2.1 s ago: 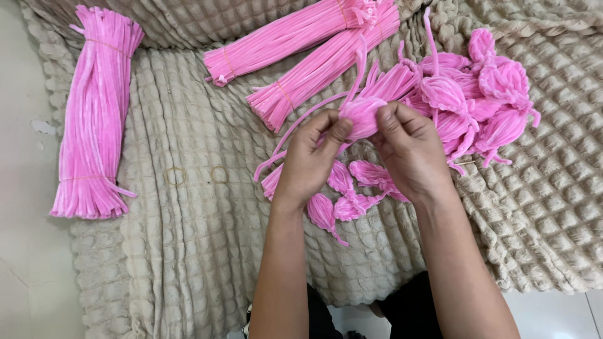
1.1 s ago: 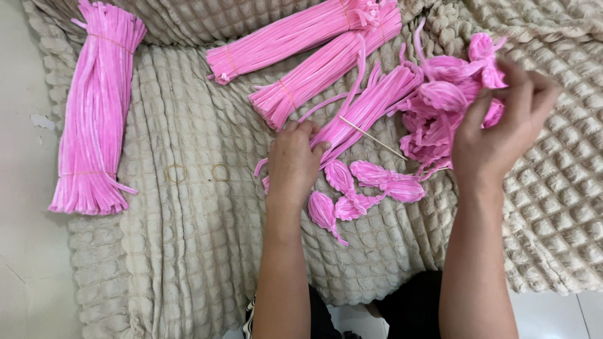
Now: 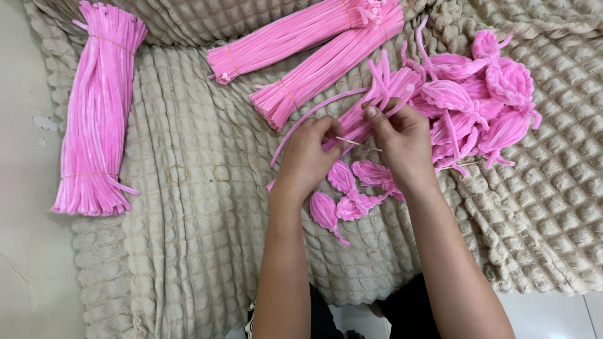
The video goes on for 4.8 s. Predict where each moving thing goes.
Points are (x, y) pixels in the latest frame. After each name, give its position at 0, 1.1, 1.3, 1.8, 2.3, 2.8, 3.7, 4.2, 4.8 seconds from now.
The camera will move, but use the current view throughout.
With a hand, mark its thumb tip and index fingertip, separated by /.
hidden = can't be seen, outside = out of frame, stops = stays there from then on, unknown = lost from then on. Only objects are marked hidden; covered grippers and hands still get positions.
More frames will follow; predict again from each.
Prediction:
small bunch of pink pipe cleaners: (363, 115) (404, 145) (392, 158) (368, 165) (363, 155) (350, 153) (349, 159) (360, 168) (355, 178)
left hand: (348, 150)/(344, 137) (383, 159)/(392, 173) (368, 131)/(372, 112) (363, 122)/(373, 100) (369, 112)/(373, 99) (354, 105)/(356, 93) (356, 108)/(358, 101) (361, 106)/(362, 84) (335, 111)/(350, 127)
right hand: (369, 111)/(366, 108) (428, 97)/(411, 99) (397, 113)/(382, 116) (364, 123)/(364, 133) (369, 117)/(351, 105) (376, 107)/(392, 81) (352, 122)/(359, 113) (360, 120)/(342, 117) (354, 139)/(340, 154)

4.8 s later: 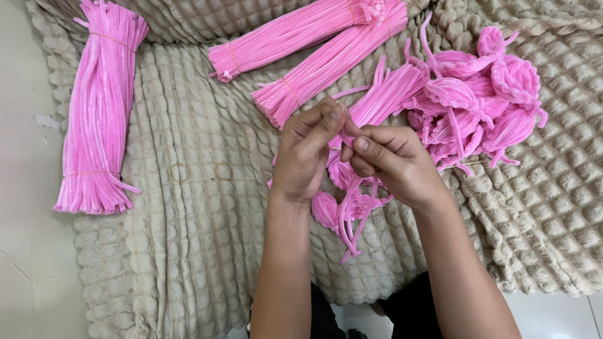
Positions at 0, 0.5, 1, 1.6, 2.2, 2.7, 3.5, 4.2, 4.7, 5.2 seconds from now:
small bunch of pink pipe cleaners: (356, 177) (361, 171) (358, 159) (360, 178) (355, 171) (349, 158) (352, 167) (354, 168) (336, 155) (331, 154)
left hand: (336, 109)/(351, 126) (352, 110)/(364, 105) (344, 95)/(361, 102) (363, 109)/(369, 108) (347, 106)/(354, 95) (324, 102)/(325, 86) (323, 97)/(325, 86) (344, 105)/(347, 98) (327, 100)/(329, 93) (313, 97)/(315, 89)
right hand: (356, 137)/(342, 152) (366, 125)/(350, 135) (348, 133)/(331, 128) (349, 128)/(343, 146) (342, 134)/(331, 146) (345, 136)/(333, 133) (337, 133)/(324, 144) (344, 134)/(328, 136) (328, 155)/(320, 147) (326, 167)/(314, 154)

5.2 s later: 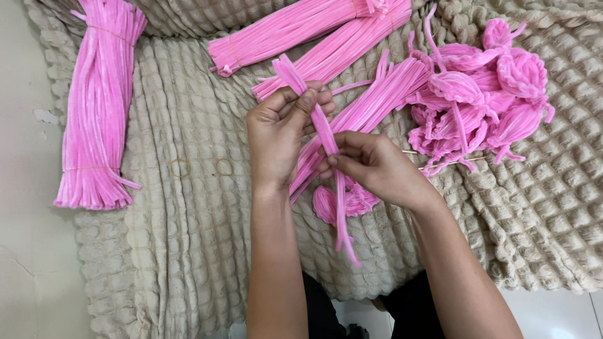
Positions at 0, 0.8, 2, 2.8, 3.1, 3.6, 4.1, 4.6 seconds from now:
small bunch of pink pipe cleaners: (332, 151) (283, 137) (248, 128) (310, 139) (324, 143) (328, 142) (336, 149) (350, 126)
left hand: (313, 91)/(315, 83) (241, 87)/(248, 81) (198, 89)/(204, 83) (283, 84)/(289, 79) (298, 86)/(304, 79) (309, 88)/(315, 82) (314, 89)/(321, 83) (331, 88)/(336, 86)
right hand: (326, 164)/(314, 150) (332, 198)/(323, 206) (343, 162)/(327, 151) (335, 172)/(301, 150) (331, 171)/(321, 152) (327, 155)/(316, 147) (341, 177)/(324, 174) (374, 124)/(354, 143)

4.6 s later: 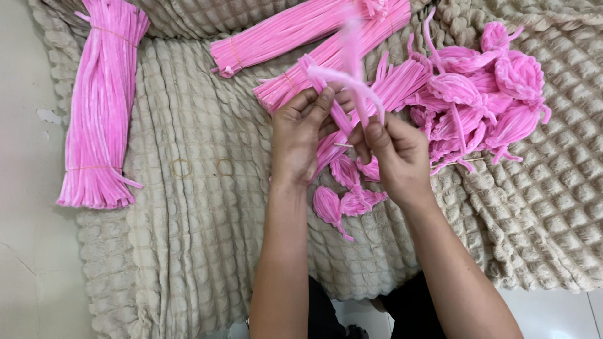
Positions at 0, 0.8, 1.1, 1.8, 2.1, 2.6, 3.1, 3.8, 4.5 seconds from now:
small bunch of pink pipe cleaners: (349, 127) (332, 114) (333, 109) (336, 103) (331, 104) (330, 109) (334, 96) (308, 107) (317, 102)
left hand: (330, 90)/(335, 88) (295, 83)/(303, 75) (295, 82)/(300, 75) (317, 82)/(333, 72) (308, 83)/(328, 69) (319, 81)/(315, 64) (318, 84)/(312, 71) (272, 79)/(289, 80) (275, 80)/(276, 48)
right hand: (373, 125)/(353, 143) (352, 124)/(352, 128) (355, 122)/(351, 124) (348, 121)/(354, 131) (339, 126)/(351, 137) (339, 127)/(350, 138) (347, 118)/(356, 132) (332, 133)/(340, 146) (343, 127)/(348, 142)

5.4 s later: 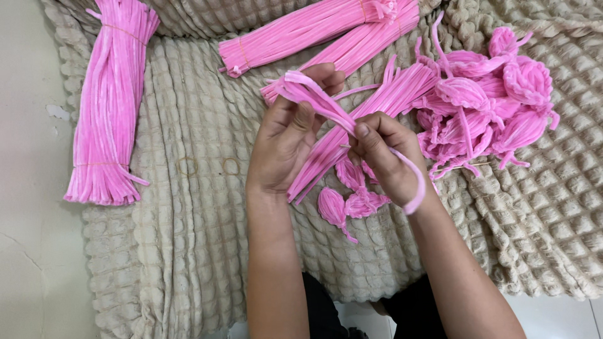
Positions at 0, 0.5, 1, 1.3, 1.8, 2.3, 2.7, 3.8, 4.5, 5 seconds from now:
small bunch of pink pipe cleaners: (325, 105) (332, 96) (332, 98) (325, 106) (324, 114) (320, 123) (332, 122) (352, 139) (351, 139) (322, 117)
left hand: (309, 103)/(327, 73) (322, 90)/(307, 87) (321, 86)/(298, 83) (313, 94)/(321, 74) (320, 98)/(316, 80) (294, 95)/(305, 92) (311, 102)/(318, 94) (351, 112)/(355, 103) (350, 107)/(357, 112) (301, 84)/(311, 83)
right hand: (356, 132)/(353, 144) (357, 120)/(354, 137) (354, 123)/(353, 140) (346, 130)/(345, 149) (347, 138)/(347, 151) (369, 142)/(360, 129) (427, 118)/(380, 108) (361, 128)/(357, 124) (360, 132)/(341, 124) (343, 155)/(343, 153)

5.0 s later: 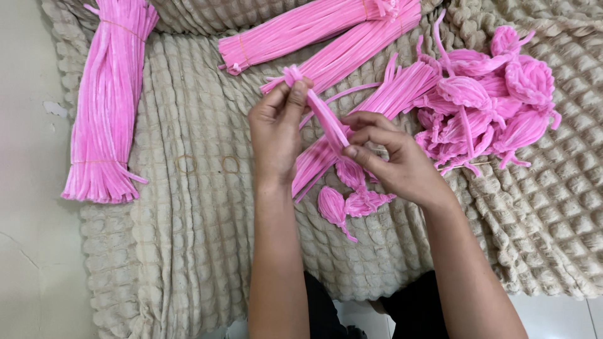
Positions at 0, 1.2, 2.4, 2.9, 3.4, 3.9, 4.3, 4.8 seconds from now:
small bunch of pink pipe cleaners: (324, 115) (306, 115) (339, 124) (341, 129) (330, 120) (326, 115) (315, 116) (328, 106)
left hand: (303, 82)/(313, 81) (267, 93)/(279, 95) (332, 109)/(340, 106) (344, 131)/(351, 134) (322, 106)/(333, 106) (309, 101)/(319, 97) (331, 125)/(335, 118) (343, 113)/(346, 96)
right hand: (344, 154)/(345, 151) (345, 141)/(351, 146) (347, 127)/(339, 145) (344, 128)/(346, 150) (340, 130)/(337, 149) (340, 129)/(339, 150) (339, 132)/(336, 152) (351, 122)/(347, 144)

